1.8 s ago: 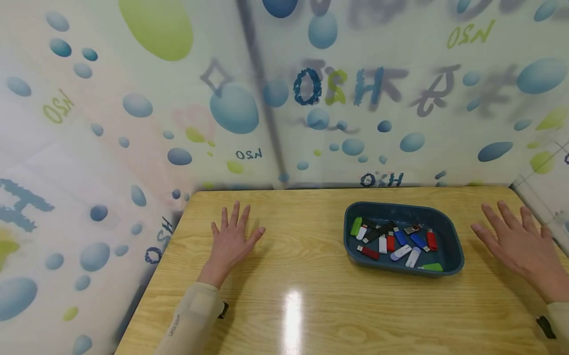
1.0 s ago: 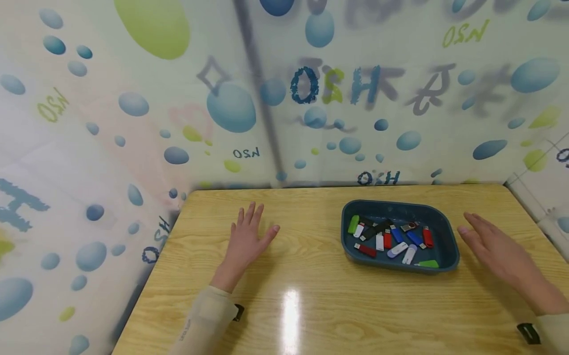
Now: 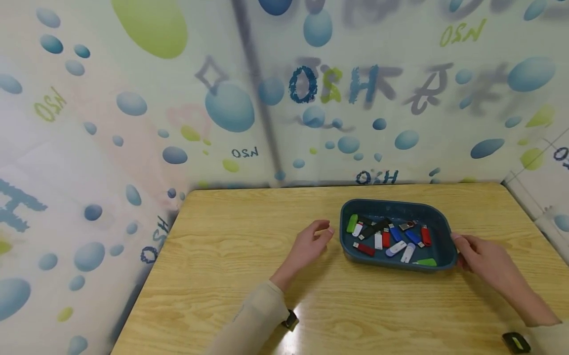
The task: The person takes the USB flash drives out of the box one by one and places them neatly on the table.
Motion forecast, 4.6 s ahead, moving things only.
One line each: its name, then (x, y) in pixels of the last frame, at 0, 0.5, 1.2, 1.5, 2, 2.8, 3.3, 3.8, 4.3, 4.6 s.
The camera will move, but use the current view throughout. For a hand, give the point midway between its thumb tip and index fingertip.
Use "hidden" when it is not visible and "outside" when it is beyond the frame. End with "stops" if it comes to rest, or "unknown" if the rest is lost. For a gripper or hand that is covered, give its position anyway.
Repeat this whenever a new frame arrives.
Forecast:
dark teal plastic box: (398, 235) (398, 235) (374, 222) (370, 219) (369, 219) (369, 219) (369, 219) (364, 220) (354, 220) (352, 220)
dark red USB flash drive: (365, 249) (365, 249) (365, 249) (365, 249) (365, 249) (336, 232) (350, 222) (387, 226) (419, 238) (424, 245)
left hand: (326, 226) (340, 227) (320, 221) (315, 222) (317, 226) (317, 226) (318, 226) (313, 225) (303, 226) (299, 226)
right hand: (450, 246) (443, 242) (416, 223) (411, 212) (345, 227) (334, 236) (343, 229) (378, 232) (408, 244) (412, 249)

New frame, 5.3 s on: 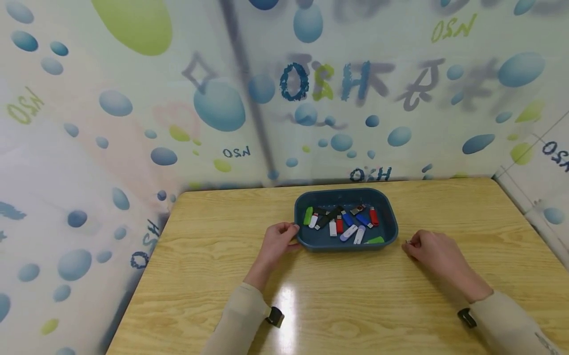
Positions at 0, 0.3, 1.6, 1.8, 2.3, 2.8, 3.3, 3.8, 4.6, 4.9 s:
green USB flash drive: (374, 241) (374, 241) (374, 241) (374, 241) (374, 241) (372, 237) (370, 234) (369, 233) (378, 221) (392, 217)
right hand: (405, 248) (405, 246) (379, 218) (366, 226) (361, 238) (363, 243) (361, 244) (360, 242) (368, 224) (380, 218)

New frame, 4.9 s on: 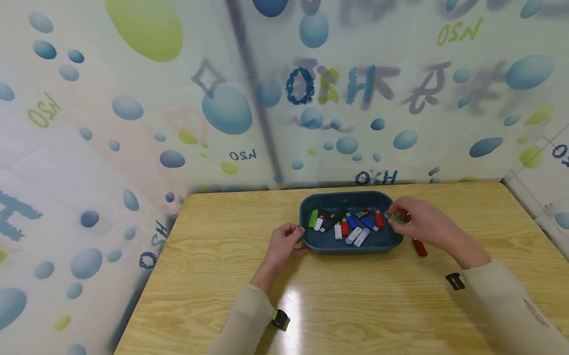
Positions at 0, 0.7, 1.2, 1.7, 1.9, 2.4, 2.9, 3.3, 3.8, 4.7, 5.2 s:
green USB flash drive: (397, 219) (428, 222) (435, 229) (430, 239) (429, 240) (429, 241) (429, 243) (432, 249) stops
right hand: (386, 221) (418, 225) (427, 233) (425, 239) (425, 241) (425, 245) (427, 246) (430, 241) (393, 217) (359, 221) (361, 233)

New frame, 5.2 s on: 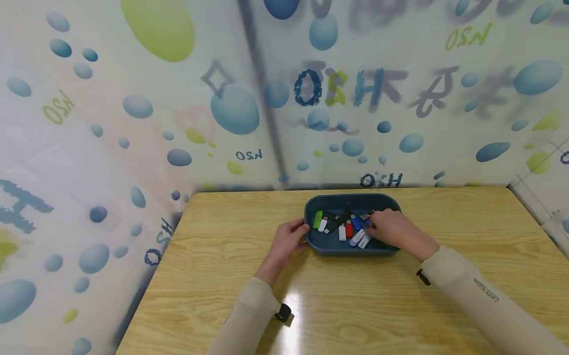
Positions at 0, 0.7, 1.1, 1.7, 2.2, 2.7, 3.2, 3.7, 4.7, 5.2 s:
white and lilac USB flash drive: (365, 241) (366, 241) (367, 242) (367, 242) (375, 231) (413, 217) (444, 227) (450, 240) (450, 246) (451, 248)
right hand: (366, 235) (362, 245) (362, 245) (359, 246) (366, 233) (402, 220) (436, 229) (445, 238) (444, 247) (441, 227)

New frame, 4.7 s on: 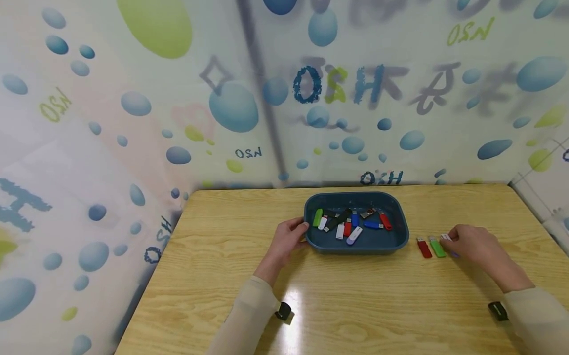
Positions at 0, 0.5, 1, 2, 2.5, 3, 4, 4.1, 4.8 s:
white and lilac USB flash drive: (354, 236) (354, 236) (354, 236) (354, 235) (357, 232) (357, 231) (363, 225) (365, 223) (393, 212)
right hand: (444, 245) (442, 226) (390, 212) (354, 241) (354, 240) (350, 239) (356, 227) (359, 225) (386, 216)

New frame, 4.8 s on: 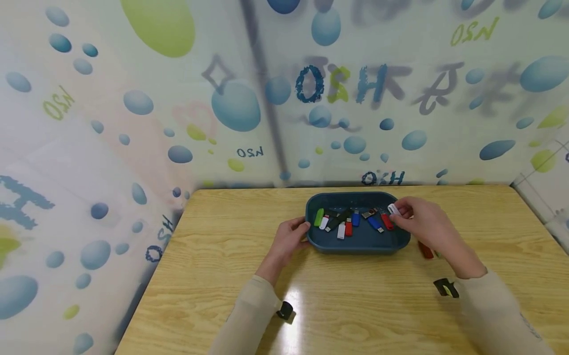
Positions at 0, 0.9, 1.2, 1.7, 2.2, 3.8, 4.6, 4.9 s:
white and lilac USB flash drive: (395, 212) (443, 220) (453, 227) (465, 233) (467, 239) (467, 245) hidden hidden
right hand: (388, 216) (437, 222) (448, 227) (460, 233) (464, 237) (463, 239) (420, 214) (401, 213)

